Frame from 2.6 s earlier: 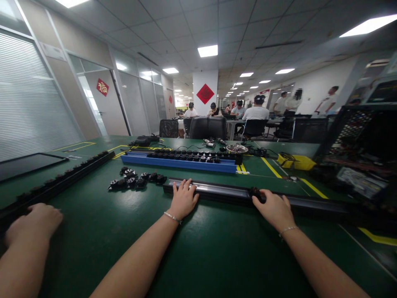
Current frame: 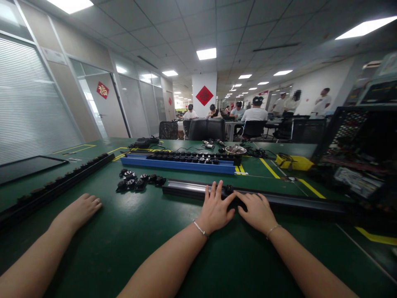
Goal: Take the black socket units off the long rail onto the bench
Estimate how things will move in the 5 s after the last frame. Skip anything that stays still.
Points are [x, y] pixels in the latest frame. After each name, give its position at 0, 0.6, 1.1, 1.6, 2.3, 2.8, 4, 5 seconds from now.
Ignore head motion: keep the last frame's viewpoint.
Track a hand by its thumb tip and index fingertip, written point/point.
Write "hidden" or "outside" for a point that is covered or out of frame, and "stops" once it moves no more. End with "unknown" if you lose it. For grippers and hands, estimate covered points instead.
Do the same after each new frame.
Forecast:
black socket unit: [228, 190] [226, 190] [222, 190] [220, 188] [216, 188] [206, 186] [180, 182] [170, 181]
left hand: [233, 211]/[235, 193] [240, 204]/[234, 191] [232, 199]/[229, 190] [231, 198]/[228, 190] [221, 193]/[222, 189] [213, 190]/[214, 189] [184, 183]/[186, 182] [175, 180]/[176, 180]
right hand: [240, 206]/[234, 193] [244, 202]/[241, 192] [243, 204]/[241, 193] [239, 200]/[243, 200] stops

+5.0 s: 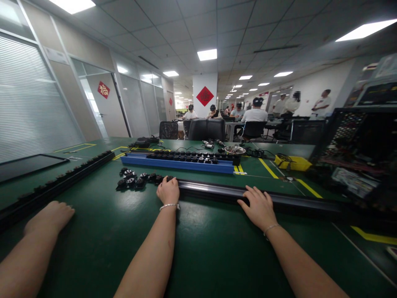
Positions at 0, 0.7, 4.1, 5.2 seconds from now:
black socket unit: [169, 180] hidden [160, 179] [160, 179]
black socket unit: hidden hidden [339, 205] [305, 198]
right hand: [239, 200]/[243, 199] [239, 200]/[242, 199] [324, 201]/[335, 205] [294, 193]/[302, 198]

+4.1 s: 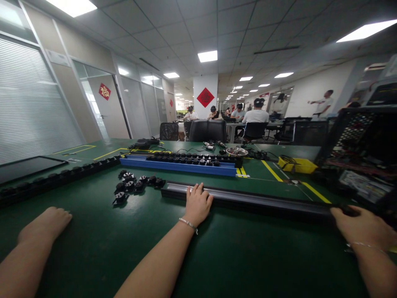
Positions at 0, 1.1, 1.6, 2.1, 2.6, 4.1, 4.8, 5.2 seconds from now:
black socket unit: [349, 211] [313, 203] [304, 204] [300, 203] [283, 200] [253, 198] [243, 196] [235, 196]
right hand: [333, 207]/[345, 211] [301, 198]/[310, 203] [294, 199]/[302, 203] [290, 199]/[297, 202] [274, 197]/[281, 199] [258, 195]/[259, 199] [249, 198]/[248, 200] [241, 202]/[239, 199]

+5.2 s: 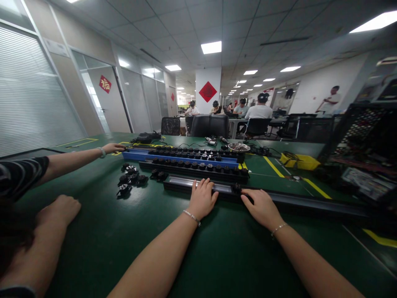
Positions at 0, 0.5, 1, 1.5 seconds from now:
black socket unit: [236, 190] [231, 190] [223, 186] [217, 186]
left hand: [217, 193]/[215, 185] [224, 202]/[229, 187] [228, 204]/[231, 187] [228, 200]/[223, 186]
right hand: [242, 195]/[240, 193] [236, 200]/[234, 191] [236, 203]/[229, 186] [243, 202]/[241, 192]

